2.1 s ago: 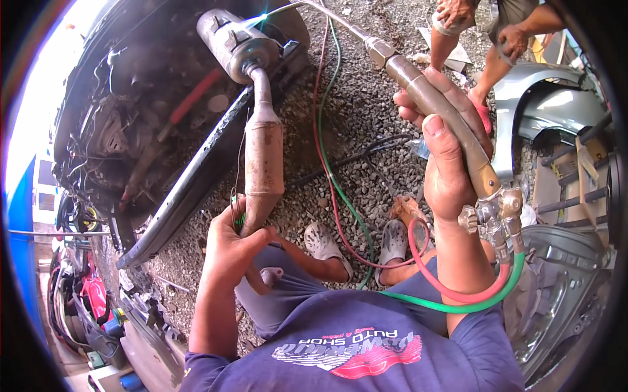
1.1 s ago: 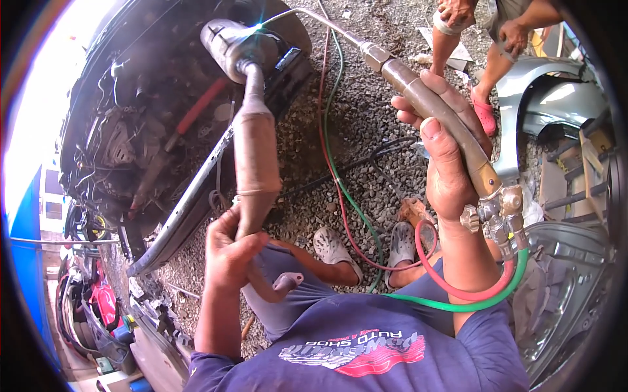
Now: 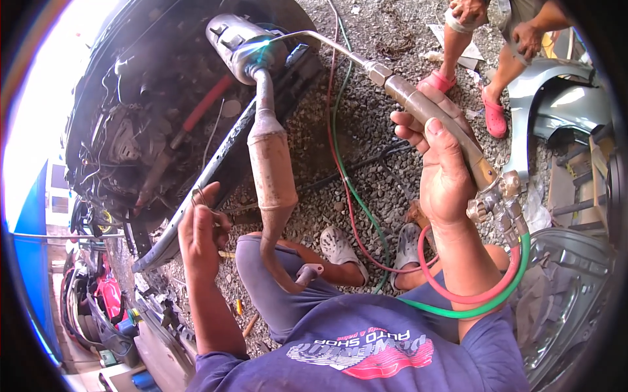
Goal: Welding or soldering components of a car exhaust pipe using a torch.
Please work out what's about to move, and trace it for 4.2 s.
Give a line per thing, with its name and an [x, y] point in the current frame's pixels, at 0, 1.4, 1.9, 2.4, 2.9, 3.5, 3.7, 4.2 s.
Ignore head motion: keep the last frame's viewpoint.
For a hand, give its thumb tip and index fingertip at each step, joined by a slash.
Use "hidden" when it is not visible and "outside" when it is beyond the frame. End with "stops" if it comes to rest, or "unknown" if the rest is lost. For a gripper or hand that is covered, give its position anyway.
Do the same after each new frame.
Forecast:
gas welding torch with red and green hoses: [437, 118] [404, 126] stops
thin filler wire with green lighter: [198, 191] [175, 119] [176, 119] stops
left hand: [202, 202]/[214, 186] [193, 115]/[191, 118] [194, 116]/[193, 119] stops
right hand: [433, 121]/[422, 89] [395, 131]/[392, 98] [390, 136]/[389, 100] [383, 140]/[389, 99] [388, 137]/[389, 99] stops

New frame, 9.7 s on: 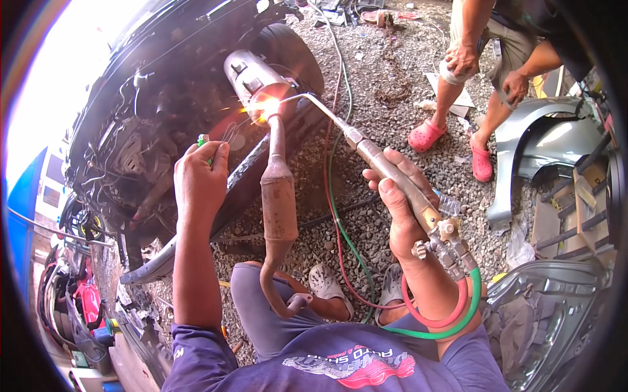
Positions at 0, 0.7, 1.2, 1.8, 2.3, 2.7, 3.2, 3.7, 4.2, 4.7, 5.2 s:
right hand: [388, 179]/[387, 153] [388, 180]/[388, 153] [388, 183]/[387, 155] [386, 182]/[387, 154] [382, 186]/[385, 156] [383, 184]/[386, 155] [383, 184]/[386, 155] [383, 184]/[386, 155] [382, 184]/[385, 155] [379, 186]/[383, 155] [376, 188]/[380, 157]

